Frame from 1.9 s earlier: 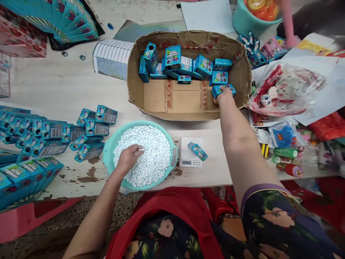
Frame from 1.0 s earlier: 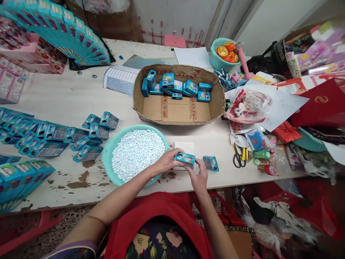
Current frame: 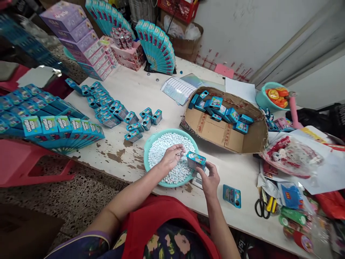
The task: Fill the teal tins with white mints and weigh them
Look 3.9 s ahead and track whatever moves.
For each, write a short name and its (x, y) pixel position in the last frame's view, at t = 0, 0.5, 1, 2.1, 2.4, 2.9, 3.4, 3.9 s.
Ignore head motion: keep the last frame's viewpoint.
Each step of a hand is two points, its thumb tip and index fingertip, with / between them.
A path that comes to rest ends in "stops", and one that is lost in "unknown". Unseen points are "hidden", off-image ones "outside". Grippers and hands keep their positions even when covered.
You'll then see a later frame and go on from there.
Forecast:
teal mint tin: (196, 161) (190, 158) (192, 153) (121, 136) stops
teal mint tin: (232, 196) (232, 196) (232, 196) (232, 196) (232, 196) (242, 194) (191, 158) (184, 156)
left hand: (183, 150)/(183, 145) (187, 141)/(187, 139) (182, 154)/(184, 147) (123, 137)/(120, 138) (164, 154)/(162, 147) (179, 146)/(176, 146) (182, 140)/(182, 141) (181, 134)/(180, 137)
right hand: (198, 167)/(204, 162) (191, 164)/(196, 159) (191, 159)/(197, 154) (248, 207)/(256, 203) (246, 202)/(231, 190) (241, 194)/(250, 193) (186, 160)/(192, 153) (179, 157)/(184, 151)

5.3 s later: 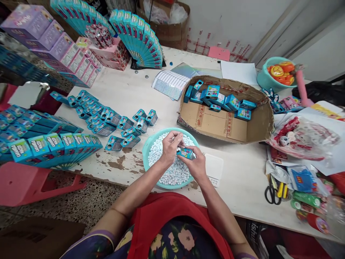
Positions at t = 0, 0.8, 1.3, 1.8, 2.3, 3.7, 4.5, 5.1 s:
teal mint tin: (185, 153) (196, 156) (183, 159) (185, 153) (183, 154) (220, 164) stops
left hand: (182, 133)/(182, 137) (177, 148)/(176, 150) (175, 137)/(173, 137) (177, 134)/(176, 137) (179, 134)/(178, 138) (178, 136)/(175, 139) (180, 143)/(177, 144) (175, 150)/(174, 150)
right hand: (179, 155)/(184, 147) (192, 159)/(199, 151) (177, 161)/(182, 153) (178, 158)/(183, 150) (177, 157)/(183, 149) (222, 168)/(226, 165) (234, 181)/(235, 180) (225, 174)/(231, 169)

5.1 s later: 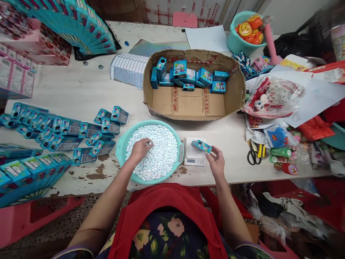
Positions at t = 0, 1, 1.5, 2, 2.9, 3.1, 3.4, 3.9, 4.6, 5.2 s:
teal mint tin: (202, 146) (201, 146) (201, 146) (201, 146) (184, 140) (150, 114) (123, 101) (121, 110) stops
teal mint tin: (180, 69) (180, 69) (180, 69) (180, 69) (180, 69) (180, 69) (180, 69) (182, 70) (178, 146) (159, 156)
left hand: (152, 145)/(152, 144) (200, 143)/(204, 144) (173, 139)/(173, 140) (169, 145)/(168, 144) (176, 144)/(183, 132) (148, 118)/(144, 108) (122, 101)/(117, 100) (128, 126)/(128, 121) (157, 137)/(156, 138) (142, 139)/(142, 140)
right hand: (207, 154)/(212, 147) (216, 162)/(218, 158) (217, 163)/(218, 161) (210, 154)/(214, 148) (185, 146)/(188, 136) (181, 118)/(186, 105) (187, 83)/(183, 70) (183, 74)/(185, 66) (176, 144)/(181, 136) (155, 160)/(158, 150)

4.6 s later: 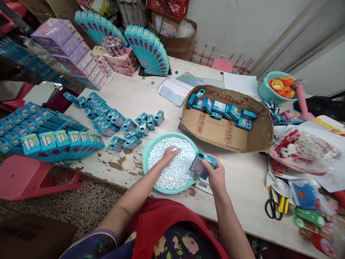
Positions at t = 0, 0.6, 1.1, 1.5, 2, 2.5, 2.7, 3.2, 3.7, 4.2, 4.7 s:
teal mint tin: (203, 164) (185, 167) (187, 163) (187, 160) (185, 160) (193, 161) (195, 161) (184, 165) (183, 164) (185, 160) (184, 159)
left hand: (181, 150)/(179, 150) (180, 147)/(177, 147) (183, 142)/(181, 145) (185, 141)/(183, 145) (187, 141)/(186, 145) (184, 151)/(183, 148) (181, 153)/(179, 153) (174, 144)/(174, 146) (179, 142)/(177, 146) (182, 139)/(179, 142) (182, 139)/(180, 142)
right hand: (203, 161)/(206, 156) (180, 169)/(184, 161) (180, 166)/(184, 158) (180, 164)/(184, 155) (180, 161)/(184, 153) (189, 166)/(194, 156) (190, 166)/(195, 156) (178, 168)/(183, 159) (178, 166)/(182, 157) (178, 161)/(182, 154) (178, 163)/(183, 155)

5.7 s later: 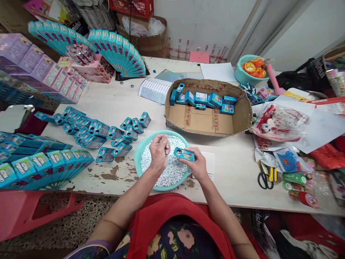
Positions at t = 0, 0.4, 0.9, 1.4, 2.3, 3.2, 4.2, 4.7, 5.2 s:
teal mint tin: (184, 155) (185, 154) (212, 160) stops
teal mint tin: (180, 91) (180, 91) (182, 88) (196, 110) (193, 161) (172, 159) (175, 154) (177, 155) (179, 154)
left hand: (168, 136)/(166, 140) (172, 135)/(173, 137) (186, 100)/(185, 95) (195, 111)/(192, 106) (172, 148)/(169, 150) (165, 139)/(165, 142) (170, 135)/(170, 139) (173, 138)/(173, 142) (166, 141)/(165, 142)
right hand: (180, 160)/(184, 150) (181, 160)/(186, 151) (210, 162)/(214, 159) (224, 158)/(234, 151) (191, 160)/(195, 154) (170, 161)/(172, 154) (172, 158)/(174, 151) (174, 159)/(175, 151) (177, 159)/(180, 150)

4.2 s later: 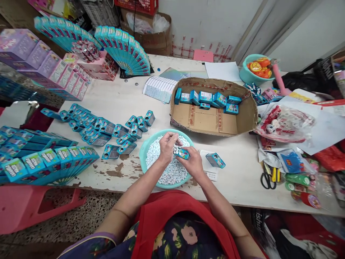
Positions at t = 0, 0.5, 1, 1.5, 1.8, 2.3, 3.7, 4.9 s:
teal mint tin: (182, 153) (184, 154) (186, 152) (185, 153) (185, 155) (181, 155) (182, 152) (192, 155)
left hand: (177, 134)/(177, 139) (181, 138)/(180, 141) (171, 140)/(170, 141) (176, 146)/(173, 148) (173, 141)/(172, 144) (174, 137)/(173, 140) (177, 132)/(174, 137) (182, 151)/(181, 149)
right hand: (178, 157)/(180, 150) (179, 158)/(181, 150) (183, 158)/(186, 150) (184, 157)/(187, 149) (183, 159)/(186, 151) (177, 158)/(179, 151) (177, 156)/(179, 148) (183, 159)/(185, 151)

